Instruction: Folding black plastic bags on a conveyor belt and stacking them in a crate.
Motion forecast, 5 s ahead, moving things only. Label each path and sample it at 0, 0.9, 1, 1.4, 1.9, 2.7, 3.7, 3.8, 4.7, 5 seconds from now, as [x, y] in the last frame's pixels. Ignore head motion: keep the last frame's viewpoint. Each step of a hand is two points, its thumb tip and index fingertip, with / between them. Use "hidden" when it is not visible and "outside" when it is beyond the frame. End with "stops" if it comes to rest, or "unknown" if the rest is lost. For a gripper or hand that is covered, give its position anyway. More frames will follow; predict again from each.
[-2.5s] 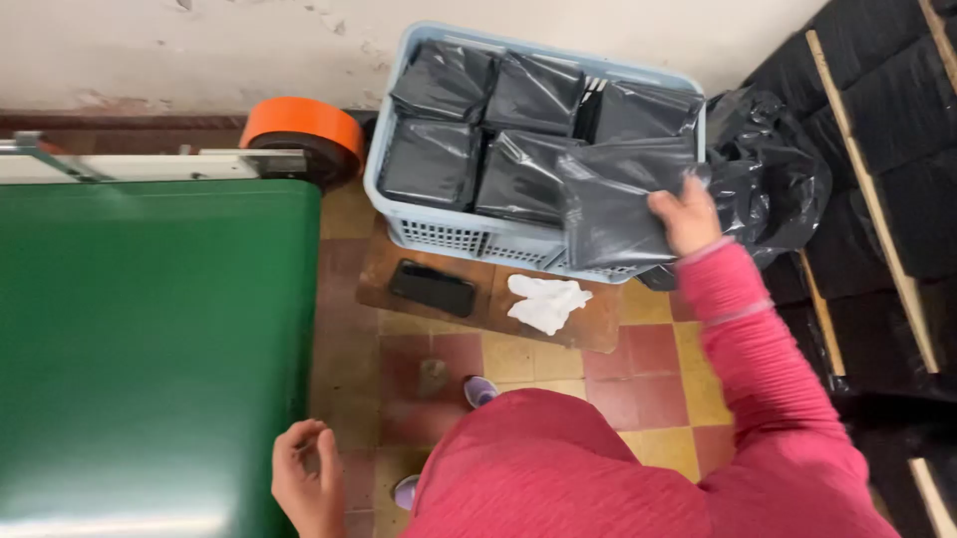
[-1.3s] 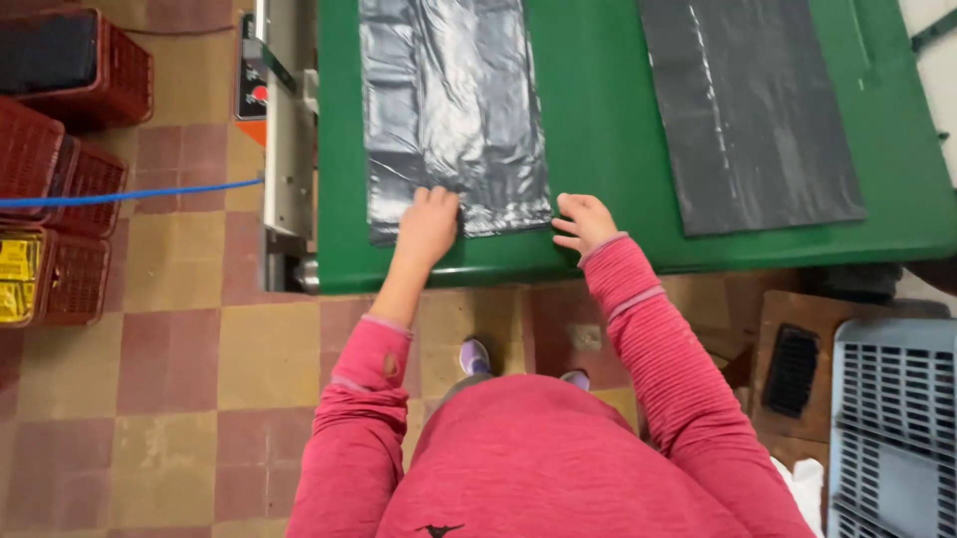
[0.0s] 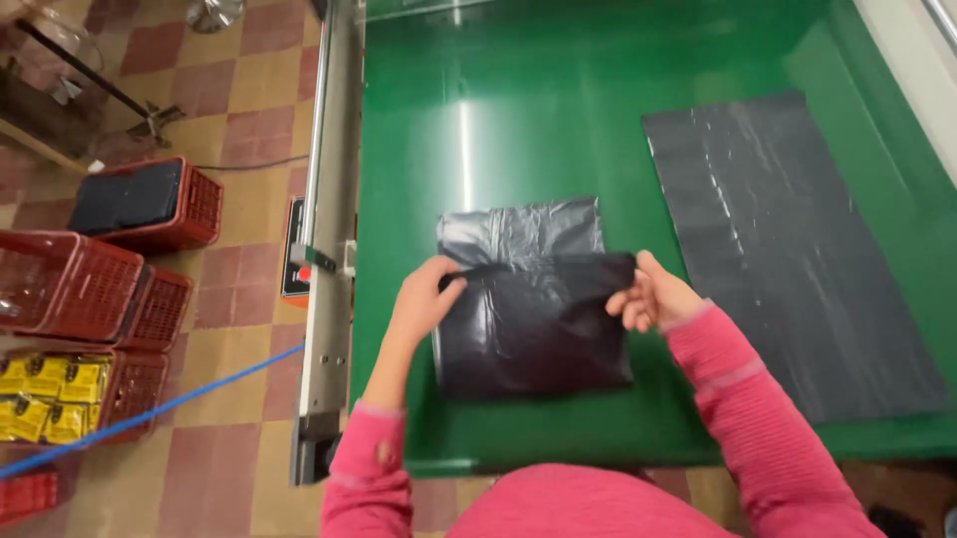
black plastic bag: [531, 306] [536, 317] [539, 301] [561, 313] [595, 332] [590, 317] stops
black plastic bag: [785, 254] [785, 254] [785, 254] [785, 254] [785, 254] [771, 250] [726, 302] [713, 295] [698, 327] [713, 346]
left hand: [462, 282]/[454, 270] [437, 277]/[486, 280] [429, 275]/[479, 273] [504, 363]/[501, 330] [549, 294]/[531, 321] [758, 391]/[774, 370] [710, 312]/[712, 295] [682, 254]/[683, 240] [608, 285]/[648, 290] [692, 408]/[690, 370]
right hand: [645, 252]/[611, 285] [589, 296]/[585, 284] [607, 327]/[604, 318] [608, 350]/[601, 332] [607, 365]/[603, 346] [766, 396]/[780, 374] [896, 307]/[900, 296] [829, 235]/[834, 222] [795, 346]/[791, 338] [801, 388]/[798, 378]

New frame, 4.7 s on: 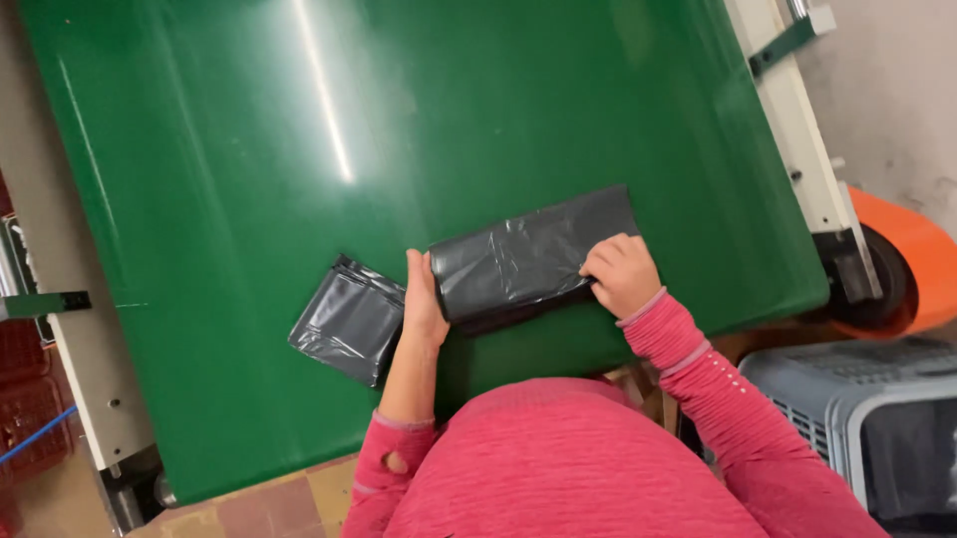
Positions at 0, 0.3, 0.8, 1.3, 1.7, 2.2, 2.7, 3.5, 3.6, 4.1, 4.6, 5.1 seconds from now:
black plastic bag: [348, 320] [348, 320] [348, 320] [348, 320] [361, 422] [408, 369] [629, 463] hidden hidden hidden hidden hidden
black plastic bag: [531, 257] [556, 290] [607, 307] [627, 345] [373, 361] [422, 352] [601, 429] hidden hidden hidden hidden hidden
black plastic bag: hidden hidden hidden hidden hidden hidden hidden [329, 215] [329, 215] [329, 215] [316, 378] [308, 316]
left hand: [408, 253]/[458, 243] [512, 366]/[501, 331] [567, 271]/[548, 300] [575, 349]/[567, 341] [327, 365]/[311, 359] [403, 333]/[379, 321] [616, 426]/[629, 413] [635, 500]/[637, 488] [621, 511]/[622, 501] [381, 475]/[377, 460] [389, 455]/[371, 444] [366, 442]/[362, 447]
right hand: [595, 278]/[589, 273] [606, 318]/[600, 310] [617, 348]/[613, 329] [631, 350]/[633, 321] [400, 371]/[402, 348] [430, 357]/[444, 306] [615, 406]/[638, 386] [936, 500]/outside [769, 463]/[789, 446] [505, 436]/[509, 415] [490, 367]/[503, 349] [432, 340]/[460, 333]

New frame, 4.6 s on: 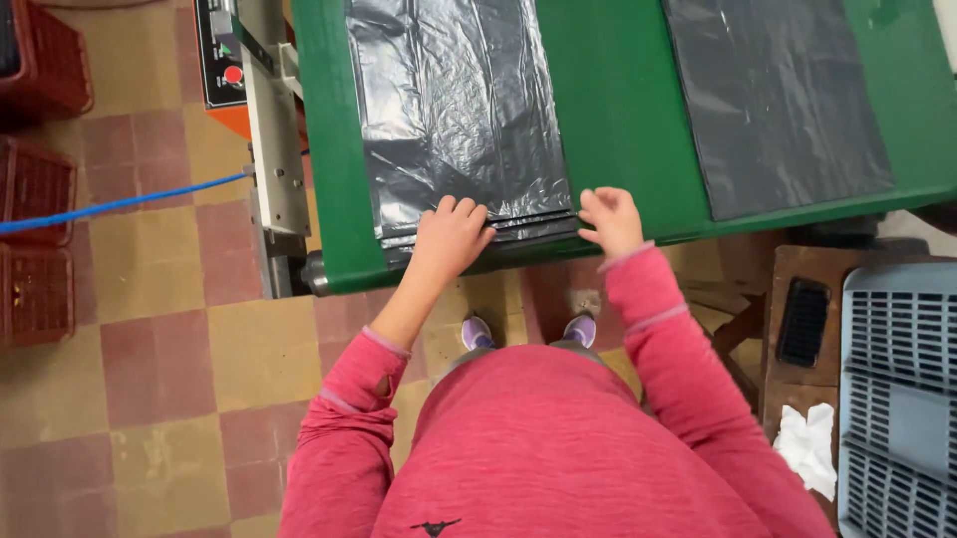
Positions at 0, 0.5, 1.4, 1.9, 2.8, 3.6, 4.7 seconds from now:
black plastic bag: [456, 117] [442, 90] [446, 58] [444, 91] [458, 116] [494, 161] [482, 141]
black plastic bag: [778, 102] [778, 102] [778, 102] [778, 102] [778, 102] [778, 102] outside
left hand: [492, 233]/[480, 215] [473, 219]/[470, 220] [366, 78]/[363, 74] [359, 35]/[348, 13] [394, 168]/[358, 121] [455, 144]/[451, 148] [686, 144]/[679, 137]
right hand: [588, 192]/[600, 186] [535, 164]/[557, 174] [610, 26]/[562, 84] [468, 20]/outside [520, 156]/[512, 146] [517, 185]/[510, 177] [852, 164]/[838, 145]

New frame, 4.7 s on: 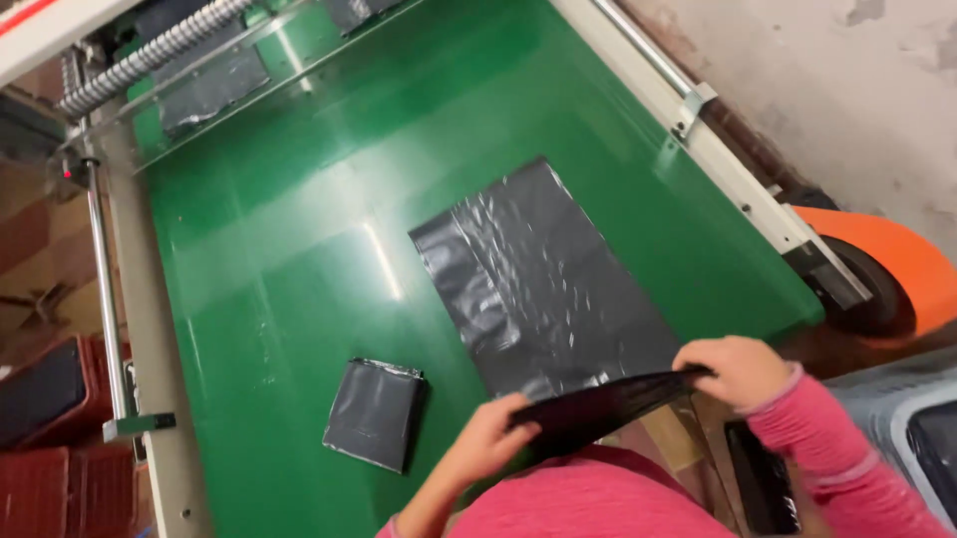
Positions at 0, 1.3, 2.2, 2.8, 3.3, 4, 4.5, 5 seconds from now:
black plastic bag: [374, 414] [374, 414] [374, 414] [374, 414] [425, 441] outside outside hidden
black plastic bag: [546, 306] [526, 324] [585, 342] [453, 421] [433, 451] outside outside outside
left hand: [531, 420]/[523, 412] [450, 354]/[441, 338] [552, 326]/[532, 327] [399, 442]/[383, 438] [400, 436]/[376, 431] unknown
right hand: [697, 382]/[676, 365] [589, 327]/[579, 325] [613, 366]/[604, 355] [481, 423]/[488, 392] [439, 447]/[454, 416] outside outside outside

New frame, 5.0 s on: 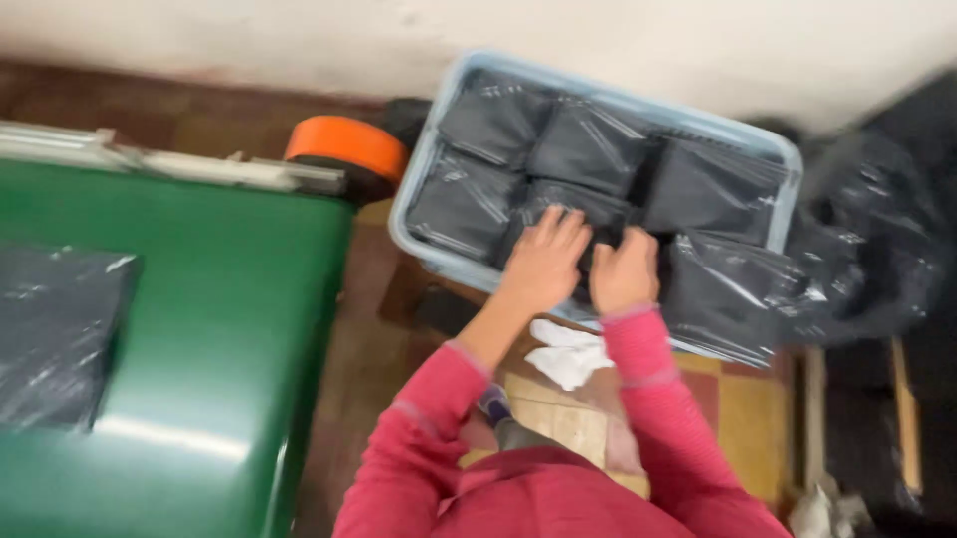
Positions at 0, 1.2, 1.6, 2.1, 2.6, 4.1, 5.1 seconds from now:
black plastic bag: hidden [102, 521] [85, 537] outside outside [223, 502] [212, 524]
black plastic bag: [60, 336] [60, 336] [60, 336] [60, 336] [60, 336] [60, 336] [75, 351]
left hand: [571, 272]/[585, 232] outside outside outside outside outside [257, 407]/[230, 390]
right hand: [603, 248]/[624, 232] [197, 491]/[235, 472] outside/[191, 520] outside outside outside [287, 363]/[232, 346]

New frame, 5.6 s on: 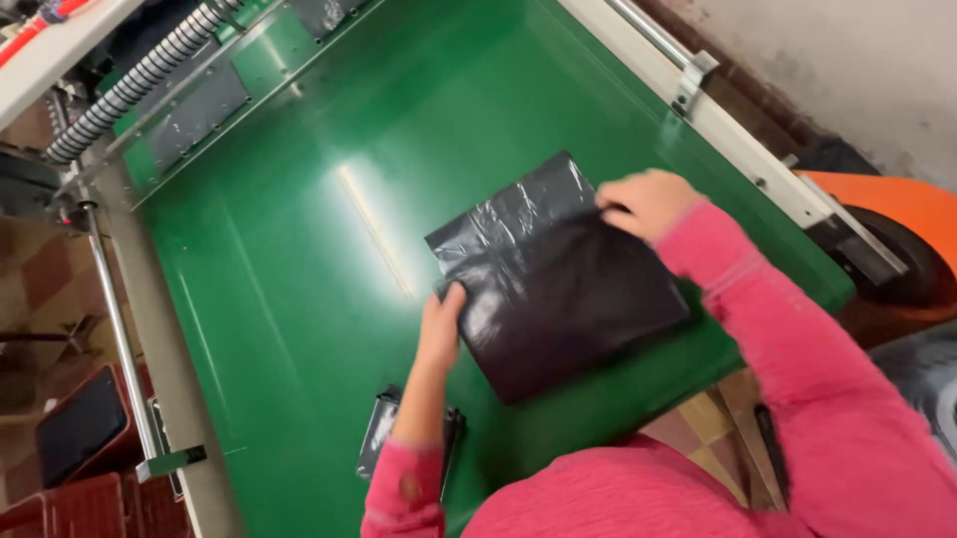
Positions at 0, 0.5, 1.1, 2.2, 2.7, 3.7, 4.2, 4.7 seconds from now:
black plastic bag: [389, 438] [389, 438] [389, 438] [389, 438] [389, 438] [488, 419] outside hidden
black plastic bag: [556, 284] [528, 264] [559, 328] [621, 378] outside outside outside hidden
left hand: [464, 293]/[471, 291] [453, 264]/[436, 260] [478, 366]/[469, 346] [571, 346]/[558, 343] [369, 514]/[355, 507] [523, 511]/[515, 490] outside outside
right hand: [608, 224]/[607, 214] [534, 193]/[526, 172] [623, 330]/[613, 321] [653, 373]/[658, 371] [460, 502]/[463, 468] [547, 511]/[557, 466] outside outside

